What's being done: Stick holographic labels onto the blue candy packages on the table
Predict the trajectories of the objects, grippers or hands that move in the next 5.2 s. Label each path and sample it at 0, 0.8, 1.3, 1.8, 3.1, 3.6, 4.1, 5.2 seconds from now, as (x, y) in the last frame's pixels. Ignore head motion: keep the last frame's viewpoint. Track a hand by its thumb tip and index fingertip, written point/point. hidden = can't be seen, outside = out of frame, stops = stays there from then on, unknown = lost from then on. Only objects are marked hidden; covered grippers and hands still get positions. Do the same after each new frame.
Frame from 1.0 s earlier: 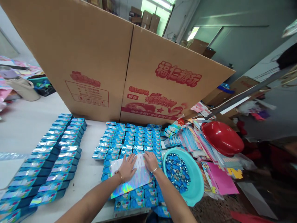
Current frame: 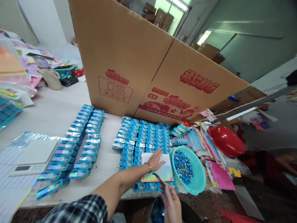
holographic label sheet with white backing: (157, 167) (157, 167) (157, 167) (157, 167) (156, 165) (159, 170) (165, 181) outside
holographic label strip: (158, 179) (126, 157) (125, 150) (125, 150) hidden hidden hidden hidden
left hand: (166, 162)/(163, 152) (124, 154)/(125, 157) (121, 147)/(122, 151) (121, 148)/(122, 151) (154, 169)/(151, 166) unknown
right hand: (166, 186)/(163, 183) (130, 155)/(130, 160) (131, 149)/(129, 151) (131, 150)/(129, 152) (170, 172)/(170, 171) unknown

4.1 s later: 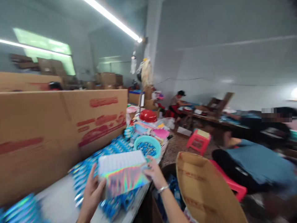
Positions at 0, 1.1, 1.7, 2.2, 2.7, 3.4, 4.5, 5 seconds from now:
holographic label sheet with white backing: (123, 172) outside (112, 213) (129, 184) (126, 195) (126, 198) (126, 201) (126, 198)
left hand: (106, 179)/(97, 167) outside (85, 186)/(90, 191) unknown
right hand: (143, 173)/(143, 162) (119, 193)/(124, 190) (121, 178)/(126, 182) (116, 171)/(111, 166) (109, 177)/(104, 178) (111, 182)/(107, 184) (113, 187)/(106, 187) (112, 190)/(105, 193)

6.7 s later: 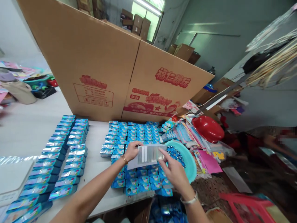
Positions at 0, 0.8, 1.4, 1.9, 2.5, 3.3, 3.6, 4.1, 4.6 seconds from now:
holographic label sheet with white backing: (146, 155) (149, 153) (142, 146) stops
holographic label strip: (162, 159) (156, 181) (146, 179) (112, 182) (102, 170) (109, 162) (110, 161) (111, 161) (111, 165)
left hand: (142, 148)/(143, 147) (141, 144)/(143, 143) (134, 157)/(144, 165) (115, 175)/(115, 177) (101, 164)/(111, 170) (109, 162)/(112, 164) (109, 162)/(112, 163) (111, 162)/(112, 163) (106, 161)/(107, 163)
right hand: (158, 160)/(158, 149) (159, 166)/(159, 170) (151, 173)/(153, 178) (121, 176)/(125, 179) (114, 169)/(116, 172) (118, 162)/(119, 165) (118, 162)/(119, 164) (119, 162)/(121, 161) (119, 158)/(123, 163)

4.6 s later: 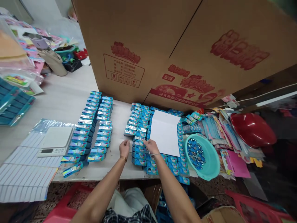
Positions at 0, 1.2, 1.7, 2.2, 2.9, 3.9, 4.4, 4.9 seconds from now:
holographic label strip: hidden (148, 160) (153, 170) (158, 189) (154, 174) (148, 179) (152, 163) (139, 161)
holographic label strip: hidden hidden (151, 173) (157, 197) (143, 183) (136, 183) (126, 176) (120, 171)
left hand: (130, 140)/(130, 141) (146, 159)/(148, 156) (150, 171)/(153, 162) (154, 184)/(160, 181) (142, 171)/(147, 170) (135, 160)/(136, 164) (122, 169)/(121, 163) (120, 169)/(132, 158)
right hand: (144, 139)/(146, 145) (153, 150)/(152, 151) (168, 157)/(163, 154) (178, 170)/(172, 164) (170, 170)/(167, 158) (164, 189)/(160, 192) (155, 163)/(154, 164) (142, 159)/(142, 162)

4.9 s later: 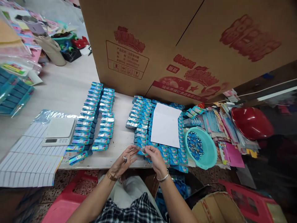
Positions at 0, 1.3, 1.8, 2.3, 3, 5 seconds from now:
holographic label strip: (142, 151) (139, 140) (139, 139) (139, 140) (142, 142) hidden
holographic label strip: (125, 159) hidden hidden hidden hidden (137, 177)
left hand: (125, 157)/(135, 147) (142, 146)/(138, 138) (143, 146)/(138, 137) (143, 146)/(138, 137) (139, 143)/(133, 136) (150, 155)/(171, 165)
right hand: (145, 148)/(145, 151) (143, 139)/(142, 141) (144, 138)/(142, 140) (143, 138)/(142, 137) (149, 139)/(148, 137) (163, 177)/(153, 183)

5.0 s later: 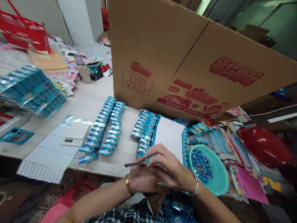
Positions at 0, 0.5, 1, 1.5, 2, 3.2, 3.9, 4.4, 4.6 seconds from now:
holographic label sheet with white backing: (169, 139) (169, 139) (169, 139) (169, 139) (169, 139) (169, 139) (166, 146) (164, 157) (165, 161)
holographic label strip: (135, 164) (138, 171) (154, 165) (143, 162) (141, 155) (142, 155) hidden hidden hidden
left hand: (149, 158)/(166, 169) (157, 163)/(169, 169) (146, 153)/(160, 158) (142, 158)/(141, 165) (138, 153)/(140, 156) (138, 152)/(137, 154) (131, 156)/(130, 157) (178, 160)/(179, 164) (177, 165)/(178, 165)
right hand: (153, 167)/(145, 169) (147, 164)/(142, 163) (155, 166)/(155, 172) (146, 160)/(146, 164) (146, 155)/(145, 155) (147, 156)/(147, 154) (178, 125)/(175, 124) (178, 170)/(174, 166) (185, 183)/(185, 175)

